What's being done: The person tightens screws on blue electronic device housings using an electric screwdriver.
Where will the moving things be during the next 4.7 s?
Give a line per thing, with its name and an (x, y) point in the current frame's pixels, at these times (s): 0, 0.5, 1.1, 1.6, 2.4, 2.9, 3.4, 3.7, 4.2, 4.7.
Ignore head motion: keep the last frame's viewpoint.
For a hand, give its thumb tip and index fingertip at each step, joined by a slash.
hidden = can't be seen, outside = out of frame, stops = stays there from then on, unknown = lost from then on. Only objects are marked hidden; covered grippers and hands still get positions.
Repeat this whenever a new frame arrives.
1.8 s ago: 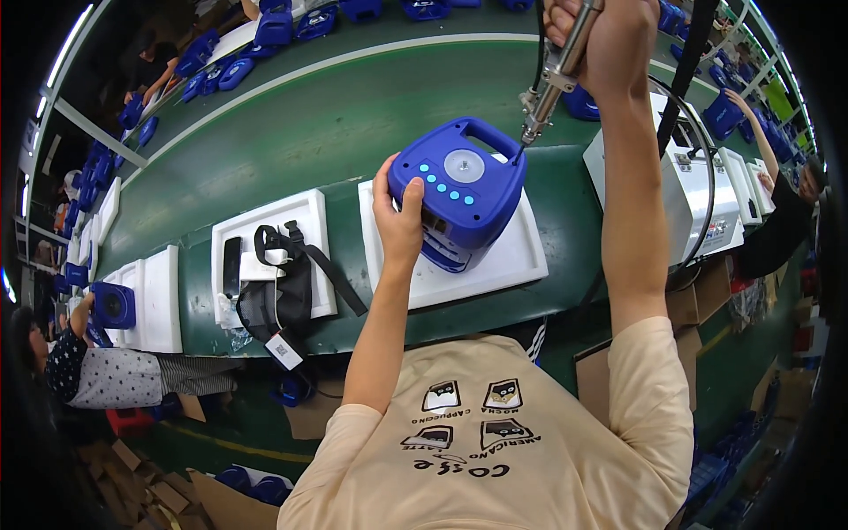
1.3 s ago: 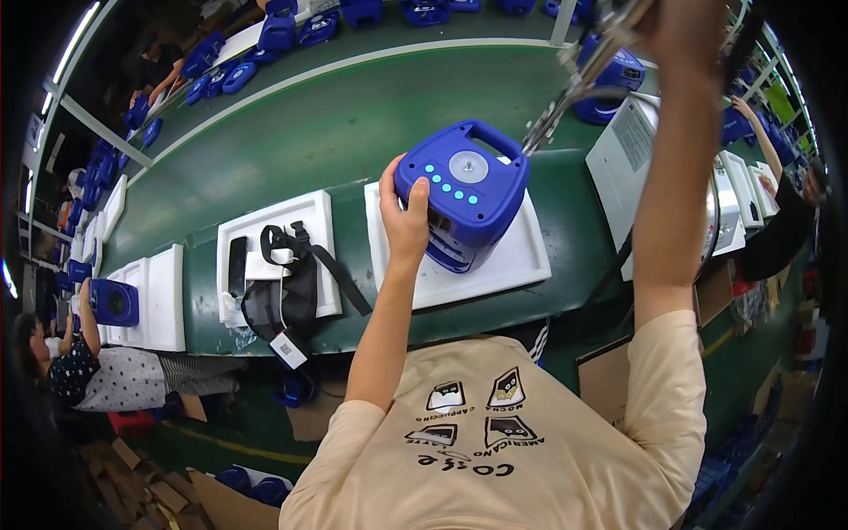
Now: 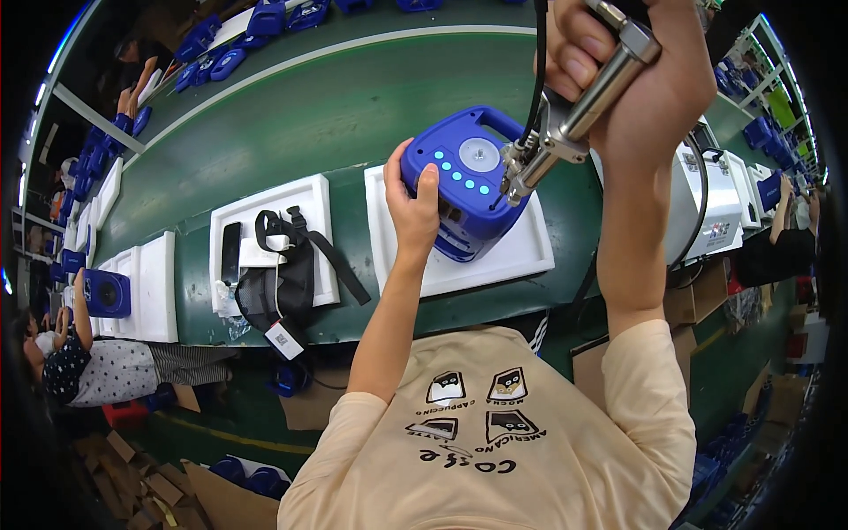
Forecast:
blue speaker housing: (466, 179) (476, 180) (466, 178) (469, 176) (479, 190) (463, 202) (462, 263) (441, 232) (429, 56) (448, 39)
electric screwdriver: (583, 113) (508, 31) (451, 31) (449, 32) (676, 37) (646, 59) (654, 59) (655, 56) (611, 40) (505, 12)
left hand: (431, 165)/(415, 144) (437, 163)/(418, 141) (440, 165)/(418, 143) (439, 163)/(419, 139) (444, 185)/(401, 163) (426, 219)/(370, 186) (446, 315)/(372, 247) (407, 262)/(358, 203) (393, 38)/(360, 49) (408, 58)/(369, 72)

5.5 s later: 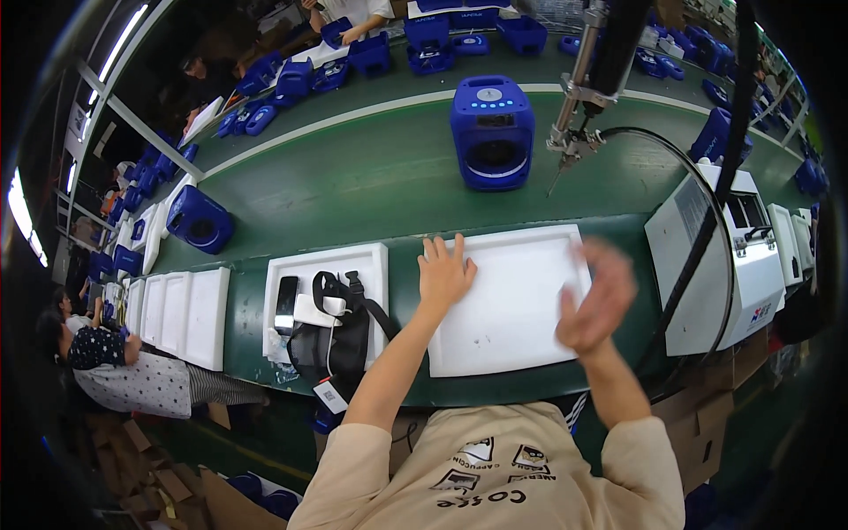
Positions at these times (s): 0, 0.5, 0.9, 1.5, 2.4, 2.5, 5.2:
right hand: (568, 285)/(600, 249) (545, 376)/(546, 359) stops

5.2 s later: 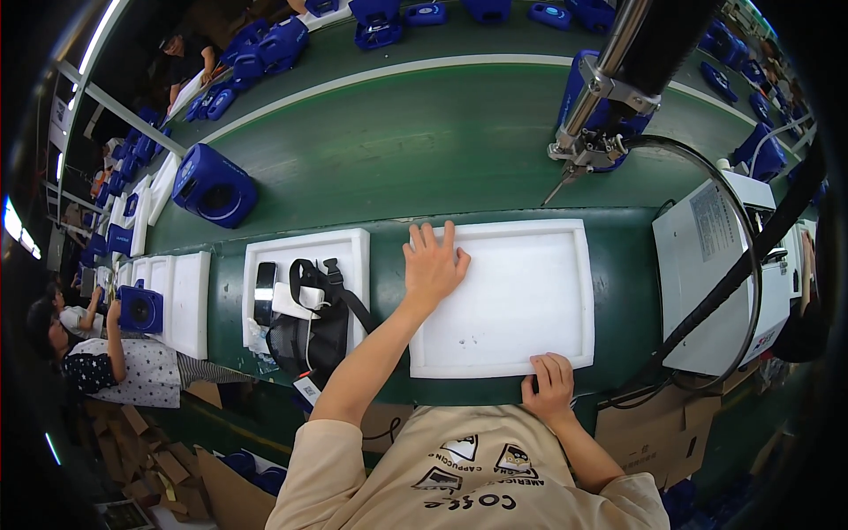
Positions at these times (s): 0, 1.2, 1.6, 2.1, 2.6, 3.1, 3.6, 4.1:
blue speaker housing: (213, 185) (218, 181) (220, 179) (237, 180) outside outside outside outside
electric screwdriver: (620, 77) (620, 77) (620, 77) (620, 77) (608, 55) (703, 114) (641, 135) (629, 127)
left hand: (458, 249)/(446, 223) (194, 164)/(188, 198) (204, 164)/(192, 195) (211, 174)/(203, 171) (396, 305)/(366, 237) (475, 288)/(441, 224) stops
right hand: (536, 375)/(536, 359) (544, 377)/(544, 358) (541, 373)/(542, 356) (562, 322)/(596, 284) unknown

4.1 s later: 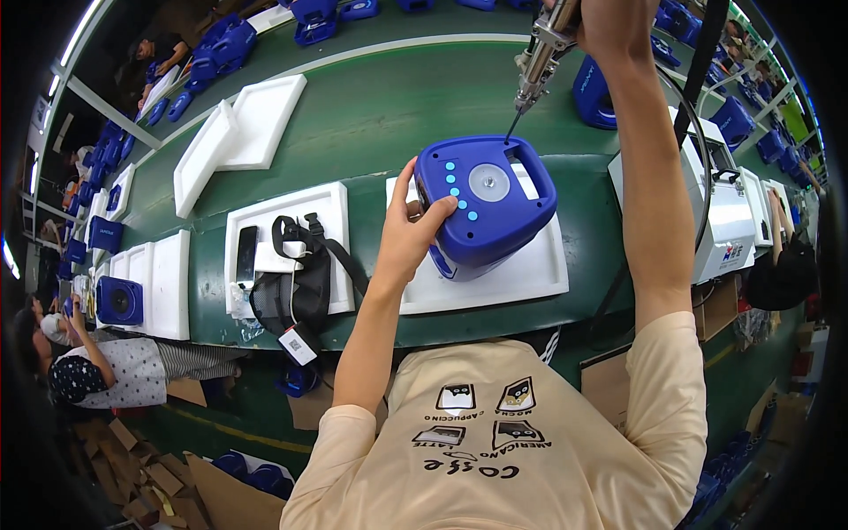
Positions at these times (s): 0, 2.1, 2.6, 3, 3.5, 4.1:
electric screwdriver: (553, 32) (664, 100) (472, 24) (464, 30) (451, 47) (586, 101)

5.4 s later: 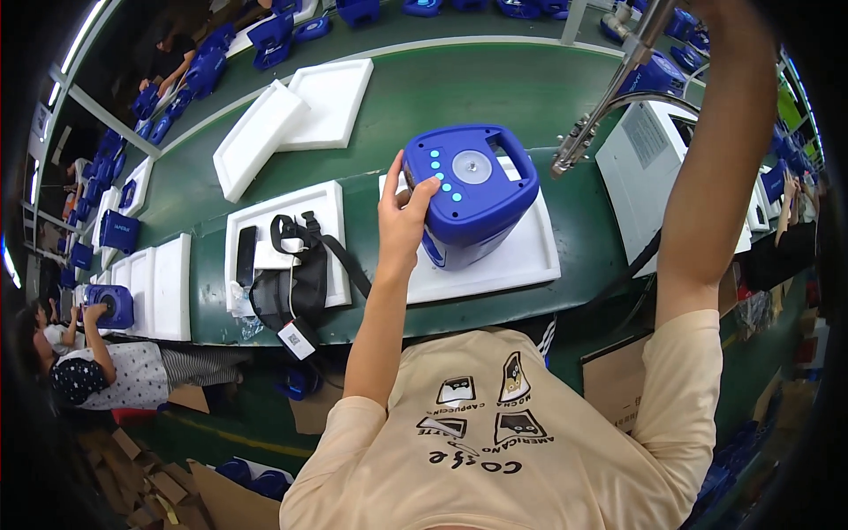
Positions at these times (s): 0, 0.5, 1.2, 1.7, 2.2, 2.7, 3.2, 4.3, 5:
blue speaker housing: (470, 191) (516, 222) (518, 144) (509, 60) (483, 103) (549, 55) stops
electric screwdriver: hidden (631, 51) (616, 34) (591, 10) outside outside stops
left hand: (434, 181)/(404, 156) (440, 281)/(385, 228) (383, 179)/(384, 163) (454, 29)/(437, 44) (464, 41)/(453, 51) (445, 195)/(435, 168) stops

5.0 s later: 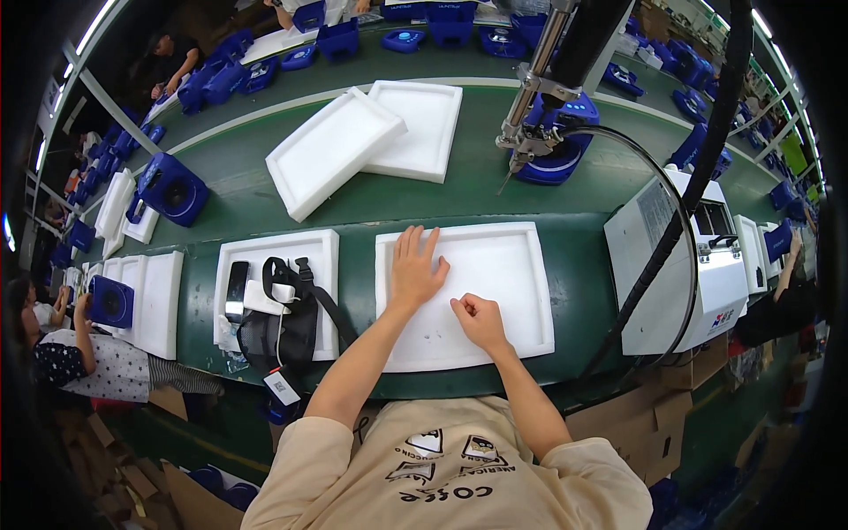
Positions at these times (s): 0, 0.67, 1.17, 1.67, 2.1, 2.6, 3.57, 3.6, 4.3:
blue speaker housing: (172, 189) (172, 189) (172, 189) (172, 189) (172, 189) (172, 189) (201, 181) (203, 177) (382, 289)
electric screwdriver: (556, 73) (556, 73) (556, 73) (556, 73) (556, 73) (556, 73) (556, 73) (556, 73) (579, 93)

